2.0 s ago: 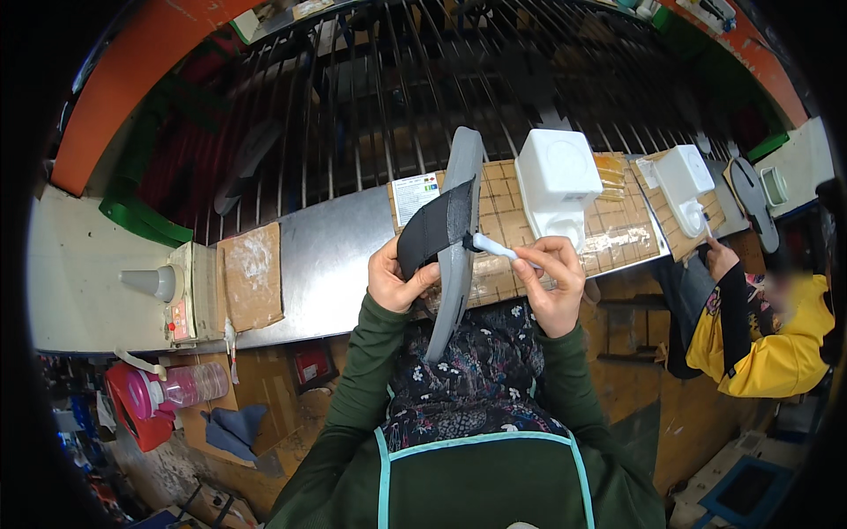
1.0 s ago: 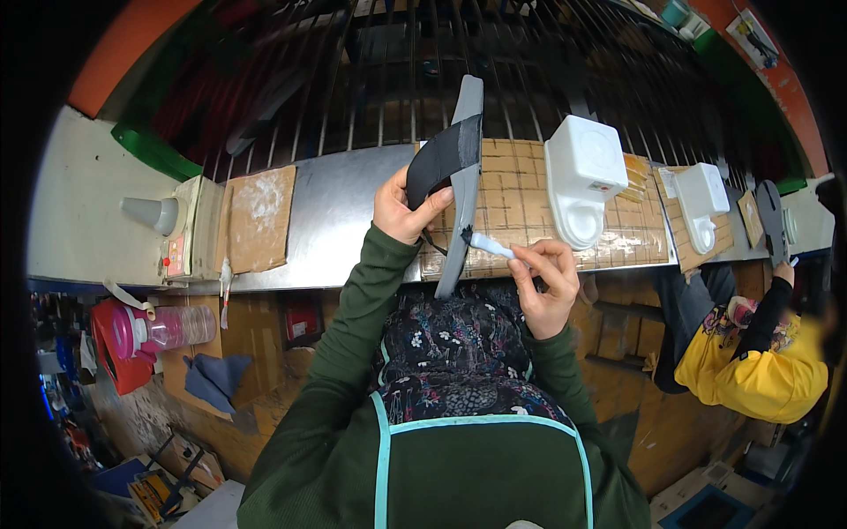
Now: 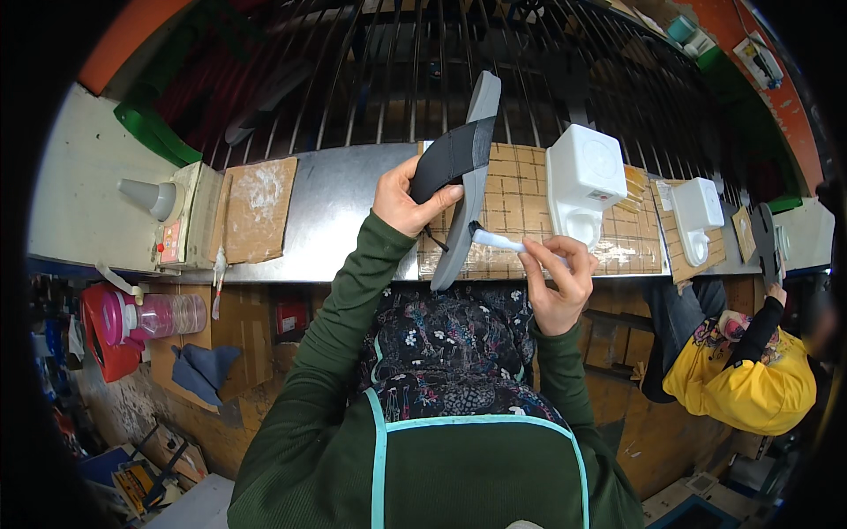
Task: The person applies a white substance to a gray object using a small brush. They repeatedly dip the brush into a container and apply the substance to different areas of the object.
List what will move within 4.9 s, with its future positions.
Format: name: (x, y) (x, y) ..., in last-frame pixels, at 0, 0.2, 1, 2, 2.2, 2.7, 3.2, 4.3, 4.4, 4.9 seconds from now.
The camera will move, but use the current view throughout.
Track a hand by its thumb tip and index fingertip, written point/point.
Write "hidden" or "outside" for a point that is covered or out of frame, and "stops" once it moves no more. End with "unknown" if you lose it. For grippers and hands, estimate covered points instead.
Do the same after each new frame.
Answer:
gray flip-flop with black strap: (466, 172) (463, 171) (456, 167) (394, 115) (389, 62) (409, 65) (402, 69) stops
gray flip-flop with black strap: (566, 79) (566, 79) (566, 79) (566, 79) hidden hidden hidden hidden hidden (552, 35)
small white brush with dark bristles: (508, 245) (507, 248) (503, 257) (557, 245) (551, 240) (559, 236) (559, 237) (565, 248) (559, 250) (565, 257)
left hand: (460, 191)/(452, 171) (459, 188)/(450, 168) (453, 177)/(441, 161) (381, 108)/(383, 103) (404, 85)/(398, 86) (451, 78)/(438, 82) (495, 100)/(479, 98) (572, 107)/(567, 111) (567, 102)/(563, 106) (520, 85)/(515, 70)
right hand: (520, 257)/(527, 240) (519, 259)/(527, 241) (512, 267)/(520, 250) (559, 253)/(551, 245) (553, 247)/(549, 242) (563, 243)/(556, 227) (564, 244)/(557, 228) (561, 254)/(556, 243) (556, 258)/(550, 249) (561, 267)/(552, 262)

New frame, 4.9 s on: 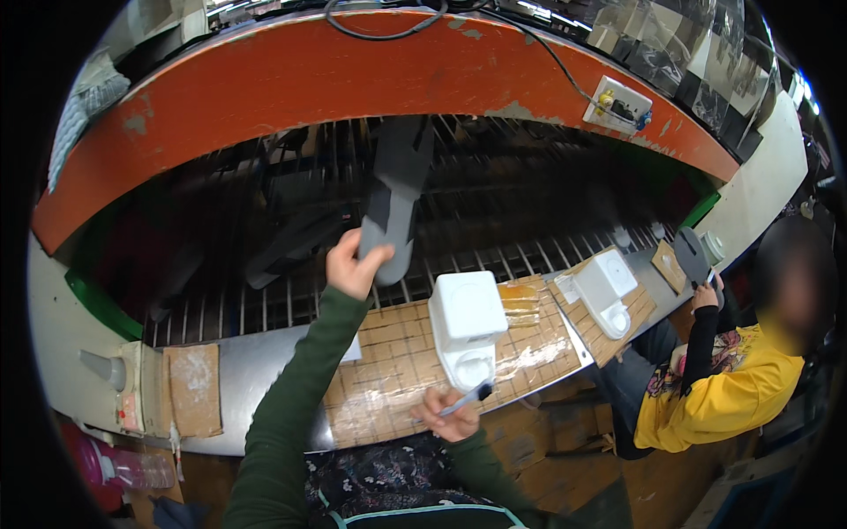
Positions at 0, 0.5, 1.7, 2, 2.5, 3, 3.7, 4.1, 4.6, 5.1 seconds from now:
gray flip-flop with black strap: (394, 198) (355, 412) (340, 414) (370, 420) (392, 413) (392, 420) (396, 429) (398, 429) (392, 430) (390, 433)
small white brush with dark bristles: (463, 401) (519, 388) (503, 377) (502, 382) (423, 396) (427, 364) (461, 355) (463, 371) (457, 390) (464, 365)
left hand: (384, 251)/(380, 233) (339, 472)/(327, 439) (287, 413)/(328, 387) (313, 416)/(366, 399) (355, 422)/(405, 398) (369, 449)/(399, 414) (377, 467)/(404, 429) (384, 458)/(406, 431) (375, 457)/(402, 416) (378, 448)/(401, 419)
right hand: (462, 411)/(451, 410) (526, 399)/(526, 395) (514, 378)/(514, 383) (507, 386)/(503, 389) (434, 412)/(438, 393) (437, 384)/(436, 367) (470, 371)/(472, 355) (473, 381)/(473, 365) (468, 394)/(468, 378) (476, 376)/(476, 363)

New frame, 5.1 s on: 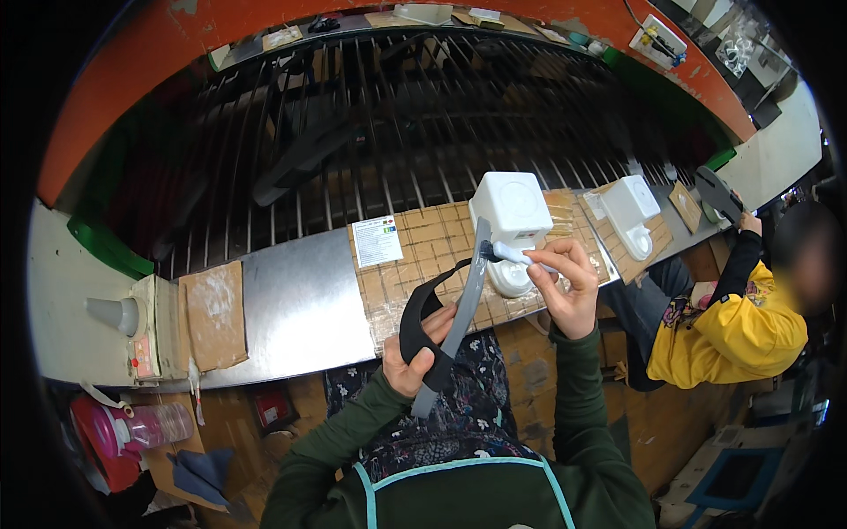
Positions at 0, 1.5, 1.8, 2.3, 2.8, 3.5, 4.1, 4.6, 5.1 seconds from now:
gray flip-flop with black strap: (453, 323) (436, 311) (428, 306) (434, 322) stops
small white brush with dark bristles: (517, 255) (484, 274) (483, 302) (470, 290) (492, 259) (499, 269) (497, 279) (501, 263) (498, 273)
left hand: (430, 347)/(450, 317) (382, 295)/(433, 284) (373, 291)/(425, 279) (396, 324)/(430, 307) (405, 335)/(432, 312) (412, 336)/(429, 309) (408, 325)/(436, 304) unknown
right hand: (530, 267)/(529, 253) (503, 285)/(503, 271) (493, 312)/(492, 299) (480, 308)/(478, 294) (501, 272)/(502, 258) (510, 280)/(513, 264) (511, 287)/(511, 272) (515, 275)/(517, 261) (514, 282)/(513, 267)

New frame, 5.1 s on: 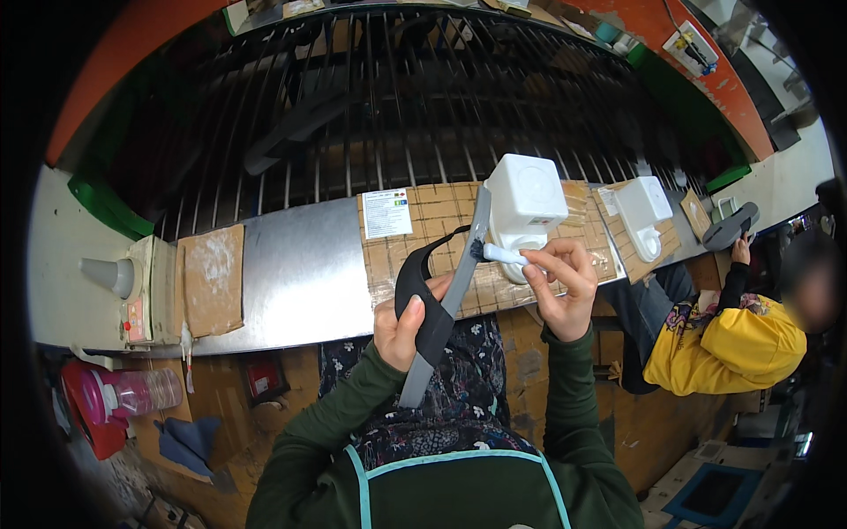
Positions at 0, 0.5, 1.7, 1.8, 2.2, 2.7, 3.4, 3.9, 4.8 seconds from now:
gray flip-flop with black strap: (442, 299) (443, 292) (445, 282) (445, 282) (448, 288) (426, 280) (412, 275) (414, 277) (415, 270)
small white brush with dark bristles: (511, 257) (502, 264) (494, 278) (494, 280) (492, 252) (473, 290) (450, 310) (458, 287) (460, 302)
left hand: (414, 296)/(445, 280) (411, 284)/(443, 268) (414, 264)/(447, 253) (414, 263)/(446, 252) (386, 265)/(446, 250) (367, 260)/(424, 244) (370, 266)/(400, 238) (385, 273)/(407, 248) (387, 265)/(410, 245)
right hand: (527, 267)/(528, 252) (515, 274)/(519, 256) (509, 288)/(513, 270) (509, 290)/(512, 272) (508, 266)/(509, 251) (489, 292)/(488, 279) (461, 325)/(459, 311) (470, 304)/(475, 287) (476, 312)/(478, 297)

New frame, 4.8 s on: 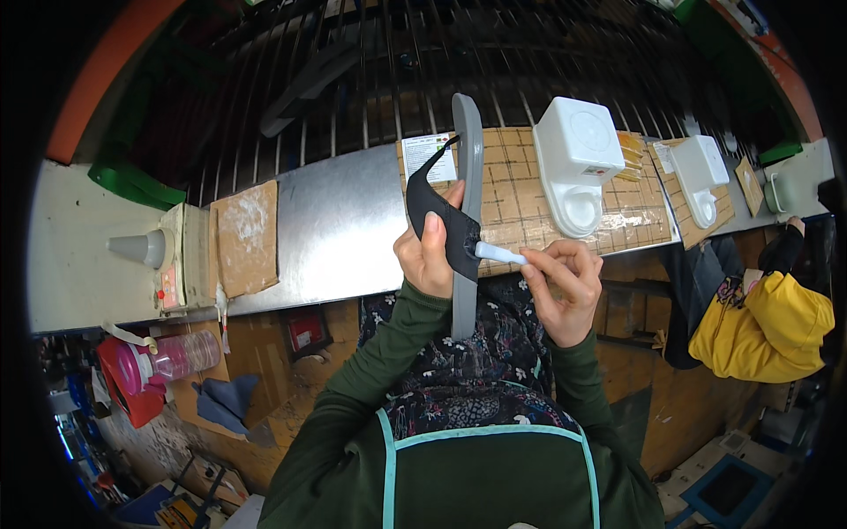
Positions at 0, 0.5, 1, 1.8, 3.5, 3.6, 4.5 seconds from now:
gray flip-flop with black strap: (458, 220) (456, 215) (470, 224) (431, 259) (440, 219) (441, 219) (441, 196)
small white brush with dark bristles: (507, 255) (510, 244) (513, 233) (601, 224) (513, 255) (514, 253) (521, 252)
left hand: (427, 214)/(452, 193) (424, 205)/(450, 185) (413, 200)/(464, 188) (410, 266)/(421, 234) (480, 308)/(440, 194) (480, 307)/(440, 193) (471, 281)/(424, 146)

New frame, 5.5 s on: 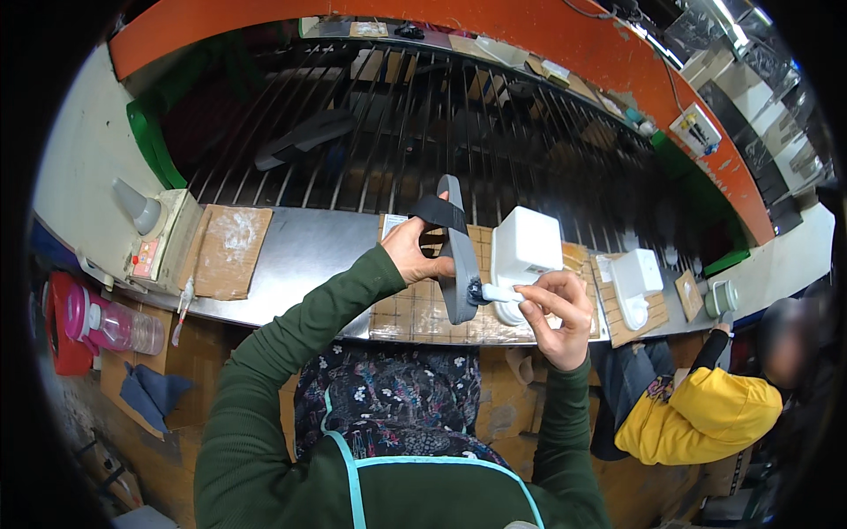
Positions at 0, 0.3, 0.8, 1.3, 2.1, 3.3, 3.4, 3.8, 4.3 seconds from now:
gray flip-flop with black strap: (453, 249) (474, 249) (486, 262) (488, 308) (486, 329) (474, 347) (470, 348) (465, 356) (447, 358)
small white brush with dark bristles: (508, 295) (528, 281) (538, 258) (525, 260) (515, 280) (506, 280) (501, 286) (483, 294) (478, 283)
left hand: (460, 274)/(443, 194) (473, 240)/(465, 211) (462, 216)/(481, 245) (463, 238)/(503, 286) (456, 248)/(508, 307) (456, 282)/(492, 330) (455, 286)/(488, 332) (467, 321)/(482, 326) (440, 310)/(462, 305)
right hand: (518, 305)/(521, 286) (535, 293)/(539, 273) (551, 271)/(553, 251) (543, 270)/(543, 251) (535, 286)/(533, 270) (528, 284)/(527, 270) (524, 292)/(521, 277) (499, 298)/(498, 286) (497, 293)/(498, 276)

